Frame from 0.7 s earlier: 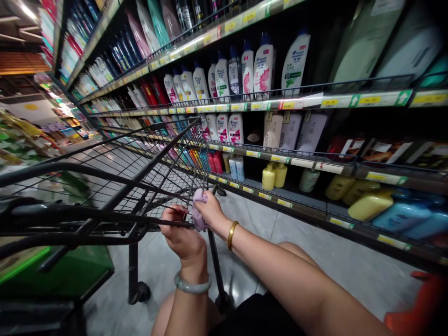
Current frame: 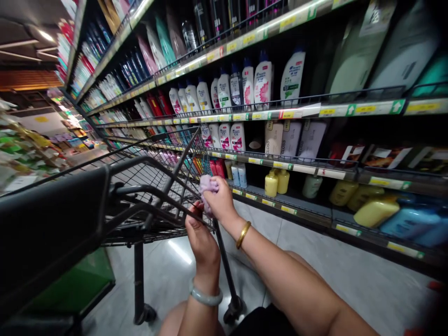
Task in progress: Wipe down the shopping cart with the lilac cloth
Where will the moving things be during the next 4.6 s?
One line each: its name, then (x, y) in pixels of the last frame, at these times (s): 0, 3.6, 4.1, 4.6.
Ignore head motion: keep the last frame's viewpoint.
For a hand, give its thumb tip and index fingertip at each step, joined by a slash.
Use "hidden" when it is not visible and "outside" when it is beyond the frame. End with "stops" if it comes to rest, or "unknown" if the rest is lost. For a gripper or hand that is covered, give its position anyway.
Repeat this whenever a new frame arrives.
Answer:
lilac cloth: (207, 189) hidden (159, 79) (81, 105)
black wire shopping cart: (133, 201) (144, 214) hidden hidden
left hand: (189, 220)/(197, 204) (197, 199)/(196, 194) unknown

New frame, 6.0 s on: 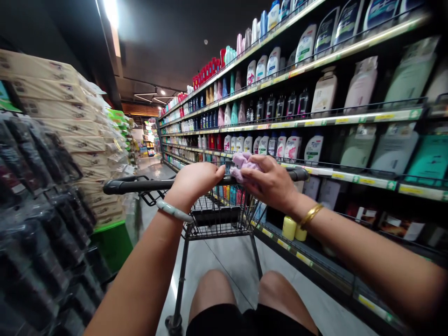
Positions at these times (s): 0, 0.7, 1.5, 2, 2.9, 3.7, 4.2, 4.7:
lilac cloth: (242, 167) (260, 162) (226, 172) (236, 172) (244, 159) (220, 166) (228, 158) (225, 162)
black wire shopping cart: (216, 207) (213, 206) (211, 206) (209, 205) (197, 198) (198, 198) (192, 196) (206, 193)
left hand: (225, 167)/(214, 183) (220, 166)/(210, 182) (216, 169)/(208, 181) (215, 166)/(205, 182) (197, 173)/(188, 184) (199, 176)/(200, 185) (221, 170)/(218, 176) (211, 171)/(206, 186)
right hand: (245, 179)/(241, 172) (255, 171)/(255, 166) (235, 189)/(227, 178) (235, 178)/(236, 170) (240, 163)/(240, 163) (223, 166)/(222, 165) (226, 160)/(228, 162) (227, 162)/(229, 162)

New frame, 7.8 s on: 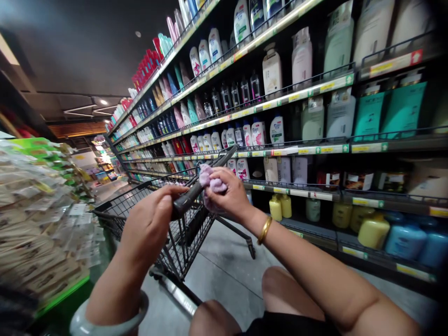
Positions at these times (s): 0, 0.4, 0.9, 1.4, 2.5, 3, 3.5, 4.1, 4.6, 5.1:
lilac cloth: (211, 183) (206, 188) (215, 183) (237, 178) (220, 179) (269, 156) (245, 172) (241, 187) (240, 182) (241, 179)
black wire shopping cart: (168, 224) (168, 226) (164, 223) (151, 225) (150, 246) (148, 244) (162, 232) (171, 227) (175, 214) (188, 209)
left hand: (170, 194)/(182, 197) (153, 197)/(167, 209) (166, 195)/(176, 209) (205, 184)/(207, 200) (224, 195)/(218, 207) (221, 198)/(213, 210) (224, 197)/(215, 209) (222, 193)/(214, 206) (223, 185)/(217, 196) (225, 182)/(219, 190)
right hand: (203, 194)/(205, 188) (198, 197)/(199, 189) (210, 184)/(207, 179) (222, 176)/(223, 175) (223, 187)/(223, 184) (230, 177)/(230, 177) (245, 185)/(239, 178) (239, 194)/(233, 186) (240, 187)/(236, 181) (239, 182)/(237, 177)

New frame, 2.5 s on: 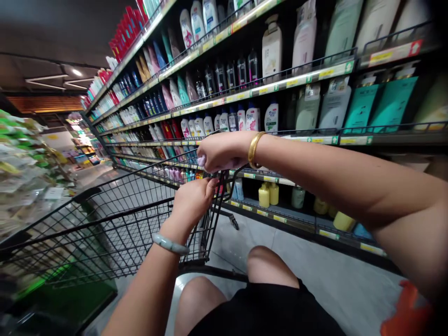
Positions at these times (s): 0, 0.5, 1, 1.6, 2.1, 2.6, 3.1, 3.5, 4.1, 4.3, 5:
lilac cloth: (210, 163) (261, 141) (236, 158) (231, 173) (230, 168) (231, 165) (230, 167) (230, 169) (225, 176) (236, 164) (224, 172)
black wire shopping cart: (133, 229) (131, 227) (147, 215) (157, 210) (162, 198) (176, 193) (190, 183) (193, 184) (187, 189) (183, 193) (176, 194)
left hand: (214, 180)/(207, 192) (210, 183)/(202, 195) (213, 182)/(204, 194) (212, 179)/(203, 191) (213, 170)/(206, 181) (215, 168)/(209, 176) (215, 167)/(211, 170) (216, 169)/(210, 167) (210, 169)/(211, 167) (209, 169)/(208, 170) (199, 173)/(199, 172)
right hand: (213, 171)/(212, 168) (220, 162)/(220, 162) (235, 170)/(229, 163) (229, 179)/(224, 171) (230, 173)/(226, 167) (229, 169)/(228, 163) (228, 171)/(226, 166) (228, 173)/(226, 168) (228, 177)/(224, 172) (233, 170)/(231, 165) (223, 175)/(220, 170)

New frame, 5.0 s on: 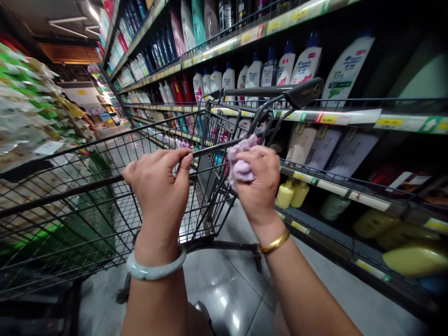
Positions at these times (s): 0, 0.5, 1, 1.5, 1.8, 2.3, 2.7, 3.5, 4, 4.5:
lilac cloth: (241, 161) (239, 161) (198, 174) (199, 179) (227, 167) (228, 174) (222, 184) (208, 189) (202, 192) (189, 196)
black wire shopping cart: (130, 196) (126, 201) (125, 200) (122, 201) (128, 197) (142, 193) (150, 192) (155, 194) (150, 187) (115, 215)
left hand: (189, 155)/(191, 154) (165, 153)/(162, 173) (176, 153)/(175, 167) (174, 157)/(170, 162) (174, 157)/(169, 172) (159, 155)/(160, 160) (175, 155)/(173, 157) (150, 165)/(146, 173) (150, 166)/(146, 174) (84, 200)/(84, 217)
right hand: (238, 166)/(233, 157) (235, 166)/(230, 159) (204, 181)/(192, 172) (206, 184)/(195, 176) (226, 171)/(223, 164) (228, 177)/(224, 171) (223, 186)/(217, 180) (206, 193)/(205, 186) (204, 199)/(199, 192) (189, 203)/(183, 197)

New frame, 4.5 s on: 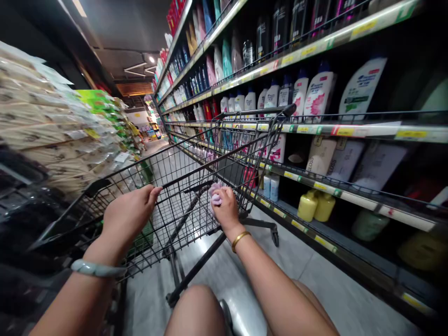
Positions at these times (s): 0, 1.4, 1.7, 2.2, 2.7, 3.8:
lilac cloth: (216, 195) (198, 191) (202, 200) (201, 200) (203, 201) (216, 178)
black wire shopping cart: (171, 201) (174, 206) (177, 200) (178, 197) (176, 201) (183, 204)
left hand: (160, 189)/(155, 200) (173, 193)/(163, 206) (172, 188)/(163, 200) (182, 181)/(172, 193) (193, 179)/(182, 189) (209, 177)/(207, 186)
right hand: (215, 201)/(212, 195) (194, 200)/(191, 190) (201, 206)/(198, 199) (199, 208)/(197, 201) (206, 202)/(206, 196) (212, 185)/(214, 179)

